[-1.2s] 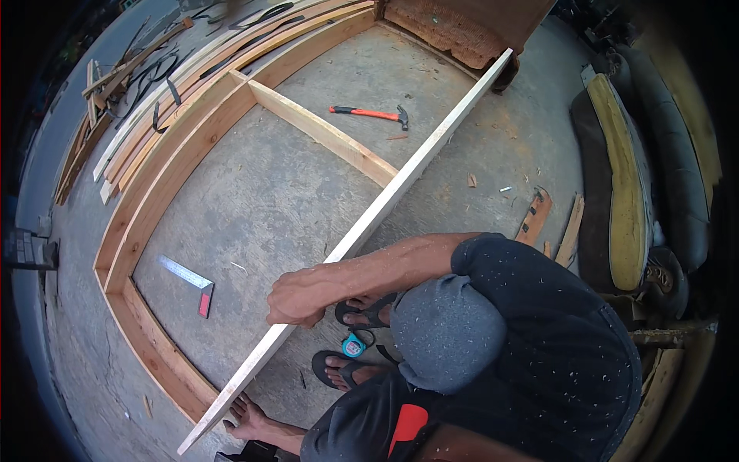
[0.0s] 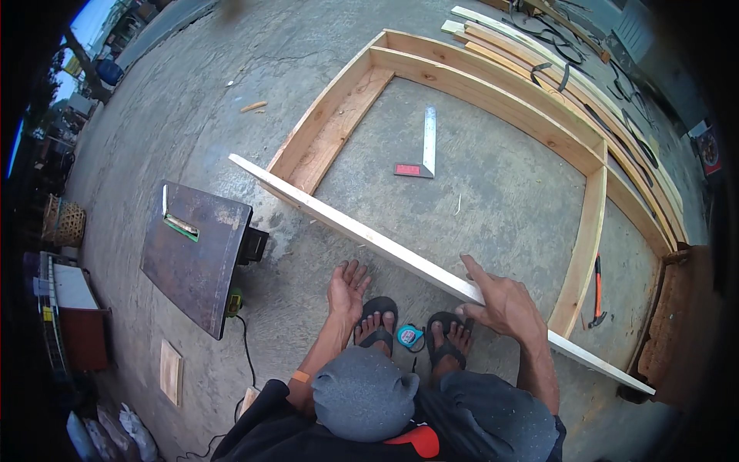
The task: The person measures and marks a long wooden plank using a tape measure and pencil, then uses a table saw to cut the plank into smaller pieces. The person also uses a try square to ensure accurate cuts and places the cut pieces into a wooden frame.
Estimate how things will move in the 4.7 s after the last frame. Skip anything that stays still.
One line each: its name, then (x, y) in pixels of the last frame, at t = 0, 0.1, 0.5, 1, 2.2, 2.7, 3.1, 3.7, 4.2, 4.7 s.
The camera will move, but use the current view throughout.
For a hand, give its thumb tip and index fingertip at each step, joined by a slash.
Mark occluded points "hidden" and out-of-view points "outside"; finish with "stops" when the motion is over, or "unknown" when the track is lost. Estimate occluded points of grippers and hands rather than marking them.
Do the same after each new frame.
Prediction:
long pale wooden plank: (445, 281) (436, 276) (406, 262) (408, 264) (409, 266) (425, 269) (422, 269) (526, 189) (500, 160) (500, 160)
blue and pink tape measure: (409, 336) (409, 336) hidden hidden (353, 302) (382, 312) (376, 312) (347, 320) (345, 291) (298, 298)
left hand: (342, 268)/(347, 264) (354, 269)/(359, 264) (410, 352)/(427, 336) (422, 343)/(429, 330) (347, 281)/(352, 281) (386, 293)/(390, 293) (382, 289)/(392, 294) (347, 299)/(360, 297) (338, 262)/(338, 256) (291, 277)/(296, 277)
right hand: (463, 313)/(469, 258) (465, 312)/(471, 256) (464, 312)/(465, 257) (468, 306)/(458, 272) (473, 303)/(462, 268) (480, 316)/(479, 273) (471, 313)/(473, 273) (542, 194)/(549, 174) (348, 275)/(351, 269) (290, 275)/(303, 274)

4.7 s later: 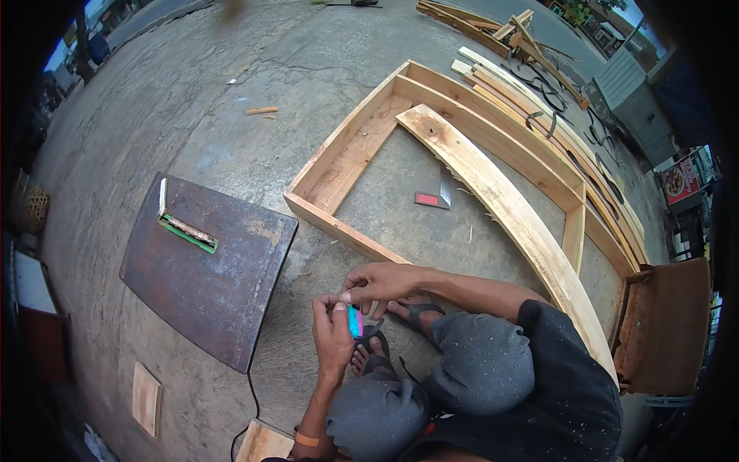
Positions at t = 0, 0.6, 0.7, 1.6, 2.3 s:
blue and pink tape measure: (354, 322) (340, 325) (331, 333) (298, 324) (285, 300)
left hand: (339, 300)/(338, 300) (344, 337)/(329, 316) (333, 352)/(318, 346) (291, 329)/(285, 342) (283, 302)/(279, 311)
right hand: (345, 298)/(346, 296) (366, 205)/(357, 202) (421, 114)/(419, 113) (402, 118)/(388, 129) (387, 123)/(378, 130)

